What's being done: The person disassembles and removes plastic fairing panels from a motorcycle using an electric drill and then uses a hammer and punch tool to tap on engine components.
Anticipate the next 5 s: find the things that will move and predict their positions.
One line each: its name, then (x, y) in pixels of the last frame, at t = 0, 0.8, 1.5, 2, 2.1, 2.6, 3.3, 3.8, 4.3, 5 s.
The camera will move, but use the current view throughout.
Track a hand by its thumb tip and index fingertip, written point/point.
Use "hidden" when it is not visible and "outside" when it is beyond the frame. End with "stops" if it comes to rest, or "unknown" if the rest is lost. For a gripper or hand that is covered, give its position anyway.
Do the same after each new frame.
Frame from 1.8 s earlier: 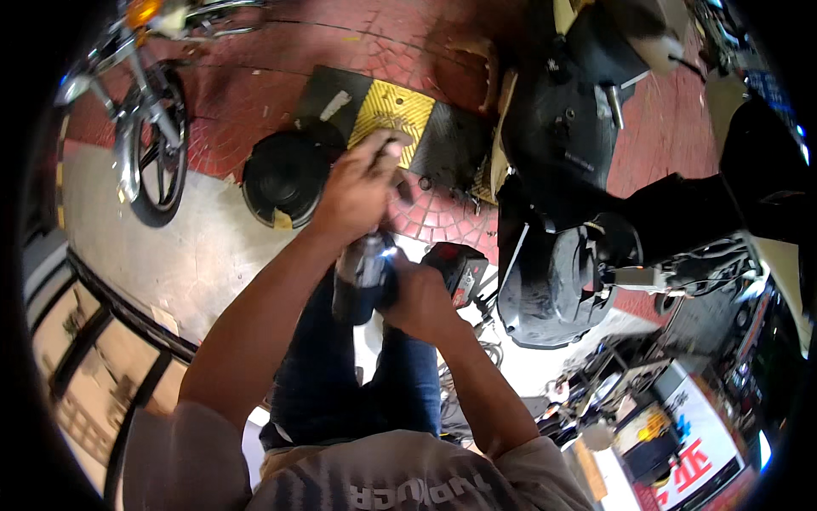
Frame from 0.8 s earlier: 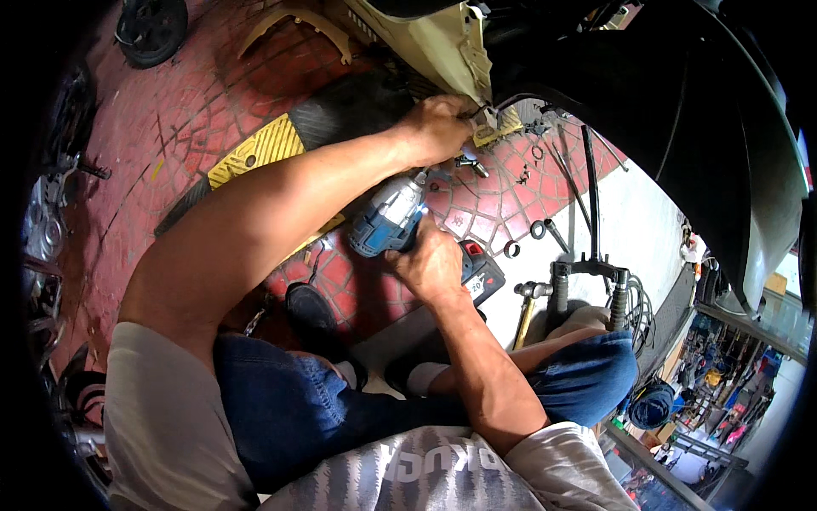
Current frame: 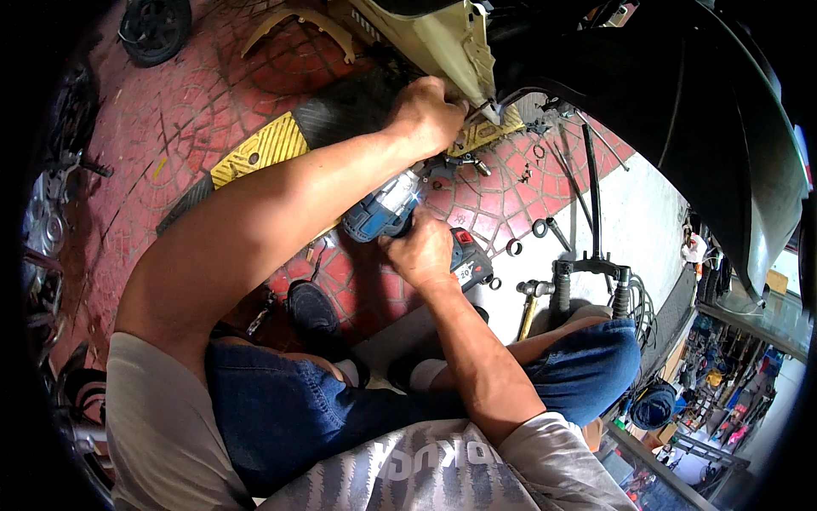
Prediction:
blue cordless impact driver: (398, 220) (403, 225) (472, 303) (696, 380) (696, 416) (512, 477) hidden hidden hidden hidden
black plastic inner fender: (696, 147) (696, 147) (696, 147) (696, 147) (696, 147) (696, 147) (696, 147) (706, 143) (683, 155) (687, 174)
left hand: (467, 104)/(459, 102) (479, 97)/(484, 110) (511, 160)/(507, 169) (450, 180)/(435, 185) (434, 160)/(424, 164) unknown
right hand: (385, 238)/(410, 221) (390, 250)/(418, 226) (468, 323)/(480, 284) (695, 378)/(711, 366) (705, 410)/(716, 403) (529, 469)/(530, 471) (531, 380)/(516, 384) (758, 246)/(744, 220) (728, 250)/(720, 236) (722, 258)/(717, 242)

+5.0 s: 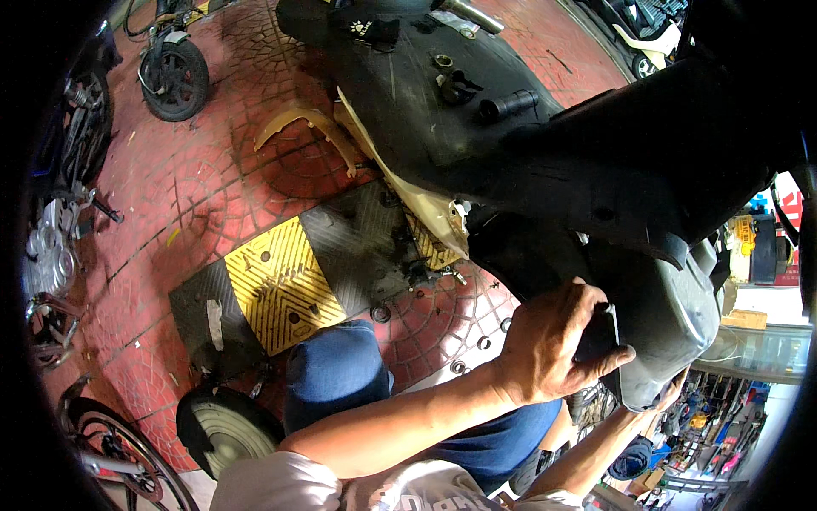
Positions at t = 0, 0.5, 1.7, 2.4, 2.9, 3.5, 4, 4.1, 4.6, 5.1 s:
black plastic inner fender: (625, 300) (619, 273) (605, 260) (599, 292) (629, 270) (629, 277) (610, 277) (606, 279) (615, 275) (612, 284)
left hand: (627, 353)/(605, 300) (460, 266)/(471, 247) (467, 234)/(462, 223) (461, 233)/(462, 226) (455, 245)/(459, 244) (468, 252)/(476, 242) (492, 252)/(494, 264) (494, 250)/(504, 259) (519, 259)/(525, 271) (512, 255)/(520, 261)
right hand: (664, 349)/(663, 334) (511, 272)/(518, 251) (492, 240)/(509, 223) (513, 271)/(523, 262) (577, 314)/(582, 298) (545, 310)/(549, 299) (530, 319)/(541, 305) (539, 329)/(552, 310) (674, 378)/(670, 351) (694, 366)/(686, 358)

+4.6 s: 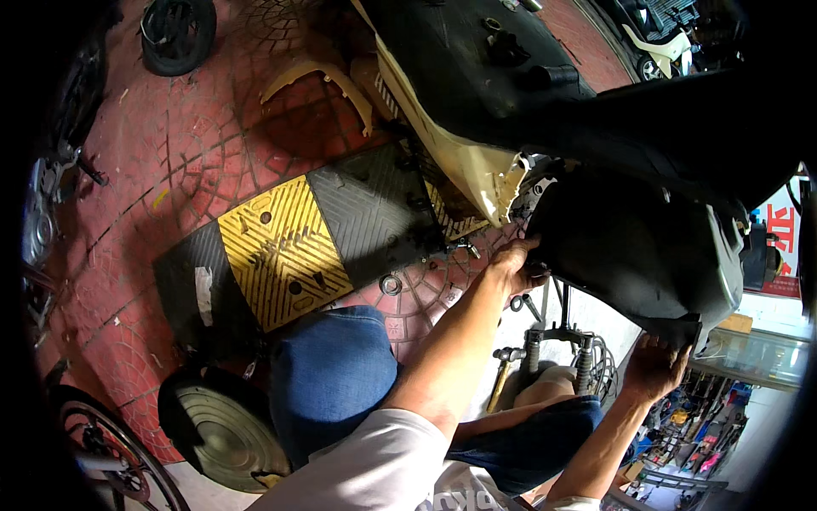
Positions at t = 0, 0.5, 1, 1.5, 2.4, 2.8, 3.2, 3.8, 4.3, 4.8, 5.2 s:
black plastic inner fender: (638, 255) (633, 268) (635, 283) (624, 290) (628, 265) (593, 275) (597, 270) (596, 231) (592, 243) (610, 223) (610, 223)
left hand: (540, 235)/(544, 248) (533, 231)/(540, 238) (532, 234)/(538, 241) (524, 244)/(529, 248) (530, 238)/(529, 245) (548, 221)/(527, 215) (604, 318)/(611, 266) (609, 256)/(629, 226) (579, 267)/(597, 244) (452, 305)/(452, 289) (462, 355)/(466, 335)
right hand: (688, 358)/(685, 332) (698, 352)/(690, 344) (692, 364)/(687, 352) (670, 387)/(666, 374) (680, 358)/(674, 349) (630, 356)/(625, 339) (639, 323)/(630, 312) (558, 372)/(559, 363) (490, 333)/(503, 321) (492, 360)/(496, 351) (471, 415)/(474, 408)

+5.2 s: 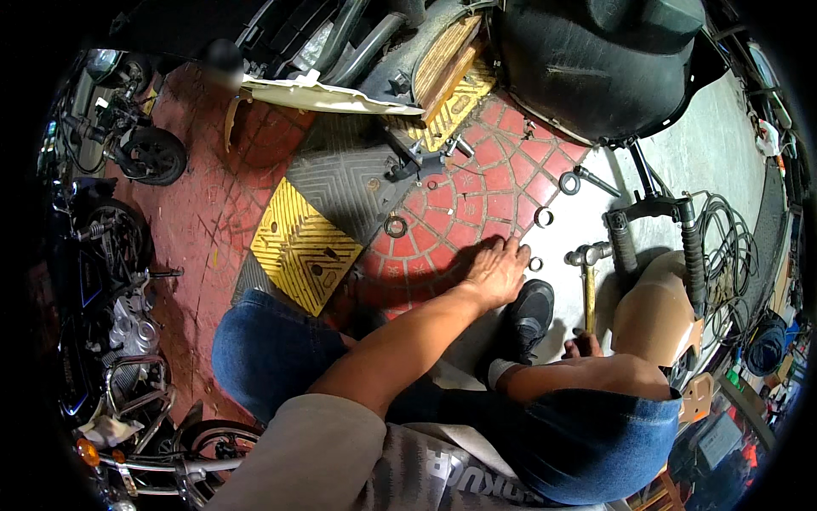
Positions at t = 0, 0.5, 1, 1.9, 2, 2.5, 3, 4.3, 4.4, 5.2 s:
wooden-handled ball-peen hammer: (588, 287) (588, 287) (589, 278) (737, 271) (718, 253) (597, 165) (603, 52) hidden hidden hidden
steel bearing race ring: (396, 226) (420, 221) (447, 216) hidden hidden hidden hidden hidden hidden hidden
left hand: (520, 273)/(519, 246) (390, 232)/(384, 221) (452, 219)/(439, 205) unknown
right hand: (568, 342)/(573, 330) (571, 396)/(572, 392) (569, 324)/(594, 298) (721, 305)/(721, 282) (704, 282)/(707, 258) (586, 207)/(569, 218) (626, 30)/(578, 76) unknown

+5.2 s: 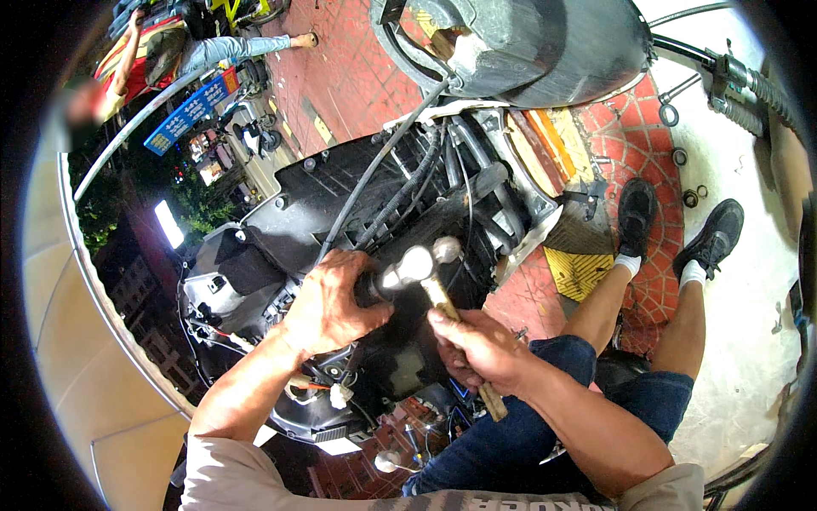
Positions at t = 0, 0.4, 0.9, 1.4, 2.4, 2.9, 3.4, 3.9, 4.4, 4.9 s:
wooden-handled ball-peen hammer: (443, 303) (441, 306) (466, 279) (443, 300) (446, 297) (463, 280) (434, 290) (587, 247) (734, 213) (749, 250)
left hand: (382, 313)/(372, 272) (382, 316)/(373, 275) (383, 311)/(374, 275) (380, 313)/(368, 274) (380, 309)/(369, 276) (378, 315)/(365, 284) (374, 309)/(366, 283) (379, 310)/(366, 279) (389, 303)/(370, 273) (399, 307)/(378, 270)
right hand: (434, 311)/(447, 346) (430, 316)/(446, 352) (462, 281)/(460, 320) (438, 301)/(449, 345) (440, 297)/(450, 341) (454, 275)/(458, 320) (420, 294)/(437, 333) (574, 239)/(569, 244) (725, 233)/(727, 234) (723, 356)/(725, 364)

